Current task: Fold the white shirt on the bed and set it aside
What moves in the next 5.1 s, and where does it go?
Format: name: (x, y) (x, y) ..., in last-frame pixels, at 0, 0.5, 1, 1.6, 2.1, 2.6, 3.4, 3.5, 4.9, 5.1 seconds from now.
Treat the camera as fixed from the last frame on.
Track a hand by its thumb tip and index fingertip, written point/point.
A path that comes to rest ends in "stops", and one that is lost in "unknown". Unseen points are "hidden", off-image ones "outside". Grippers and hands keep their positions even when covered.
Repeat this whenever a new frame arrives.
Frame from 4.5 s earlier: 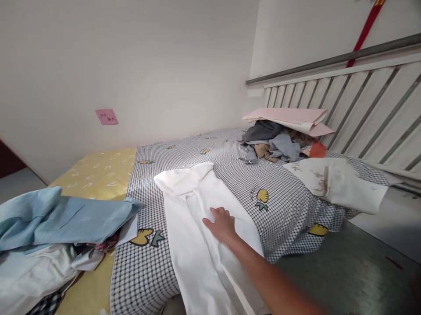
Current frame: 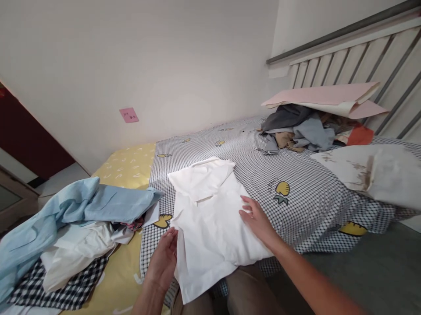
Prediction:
white collared shirt: (212, 226) (213, 222) (210, 218) (209, 214) (209, 214) (211, 218) stops
left hand: (173, 236)/(173, 231) (187, 245)/(182, 241) (185, 219)/(185, 215) (192, 250)/(196, 254) (210, 256)/(217, 252) (221, 227)/(222, 213) (187, 228)/(193, 221) (183, 228)/(189, 220) (169, 210)/(172, 209) (168, 215)/(172, 214)
right hand: (242, 208)/(242, 200) (247, 199)/(246, 192) (226, 206)/(223, 198) stops

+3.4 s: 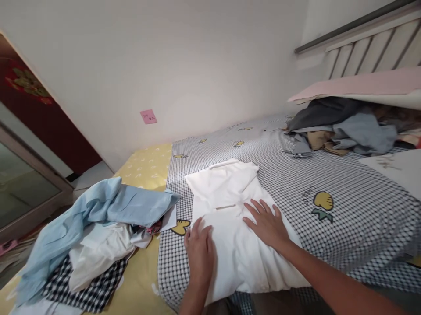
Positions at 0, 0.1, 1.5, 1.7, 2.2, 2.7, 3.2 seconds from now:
left hand: (207, 235)/(213, 228) (203, 235)/(208, 226) (188, 214)/(191, 212) (186, 219)/(191, 218) (197, 228)/(200, 225) (198, 227)/(200, 225) (191, 227)/(190, 221)
right hand: (246, 216)/(247, 205) (246, 216)/(246, 204) (247, 214)/(247, 203) (247, 214)/(247, 203) (246, 213)/(246, 202) (246, 213)/(246, 202) (255, 211)/(252, 197)

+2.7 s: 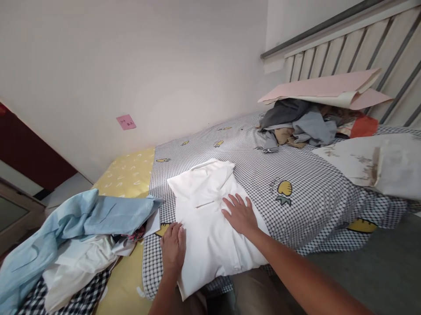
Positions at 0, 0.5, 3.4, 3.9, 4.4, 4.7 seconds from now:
white collared shirt: (212, 226) (213, 224) hidden (210, 214) (211, 216) (208, 220)
left hand: (180, 229)/(183, 226) (173, 229)/(173, 224) unknown

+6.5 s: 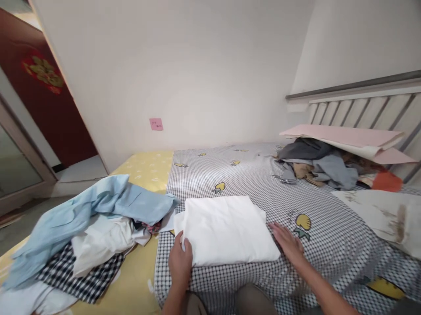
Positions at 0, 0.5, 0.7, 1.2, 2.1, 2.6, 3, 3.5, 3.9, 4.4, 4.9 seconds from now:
white collared shirt: (226, 230) (228, 231) (228, 228) (206, 179) (228, 224) (228, 234) (233, 236) stops
left hand: (185, 239)/(182, 233) (190, 236)/(183, 229) (182, 229)/(179, 226) (180, 228)/(186, 228) (195, 236)/(191, 237) (187, 243)/(180, 245) (185, 221)/(181, 224) (188, 205)/(192, 212) (173, 209)/(175, 216) (194, 220)/(187, 223) (195, 220)/(196, 220)
right hand: (277, 230)/(273, 221) (205, 269)/(197, 233) (208, 236)/(202, 230) (227, 169)/(222, 167) (268, 229)/(276, 223) (240, 225)/(237, 216) (239, 228)/(238, 218) stops

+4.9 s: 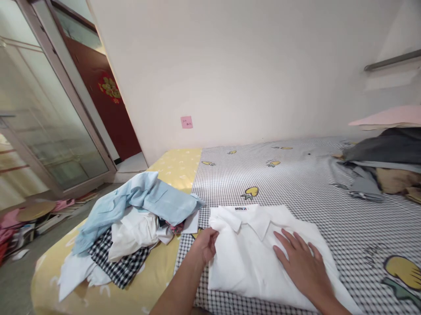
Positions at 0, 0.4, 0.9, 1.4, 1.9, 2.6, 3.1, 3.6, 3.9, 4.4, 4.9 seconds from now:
white collared shirt: (267, 254) (267, 253) (266, 252) (264, 249) (264, 249) (264, 249) (264, 249) (265, 244) (264, 246) (267, 245) (262, 247)
left hand: (218, 226)/(220, 226) (225, 212)/(226, 214) (203, 214)/(217, 225) (214, 269)/(207, 250) (225, 239)/(222, 219) (230, 238)/(221, 226) stops
right hand: (277, 247)/(276, 234) (277, 247)/(277, 235) (278, 247)/(276, 234) (279, 246)/(277, 234) (277, 245)/(275, 233) (277, 246)/(271, 230) (336, 240)/(321, 233) (303, 218)/(296, 216) (299, 229)/(292, 218) (290, 208)/(288, 212) (290, 221)/(287, 212)

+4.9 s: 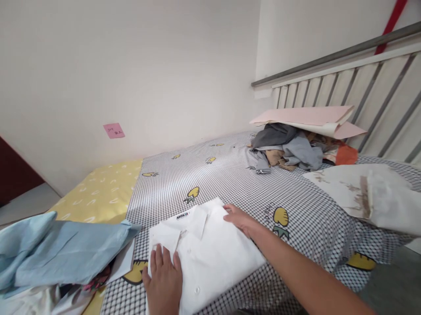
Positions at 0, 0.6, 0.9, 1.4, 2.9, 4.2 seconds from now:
left hand: (173, 258)/(165, 250) (173, 258)/(165, 249) (171, 260)/(165, 249) (173, 268)/(166, 253) (172, 278)/(164, 261) (168, 249)/(165, 236)
right hand: (222, 215)/(221, 207) (222, 212)/(216, 200) (214, 230)/(216, 216) (217, 229)/(220, 216) (222, 239)/(220, 224) (222, 239)/(221, 225)

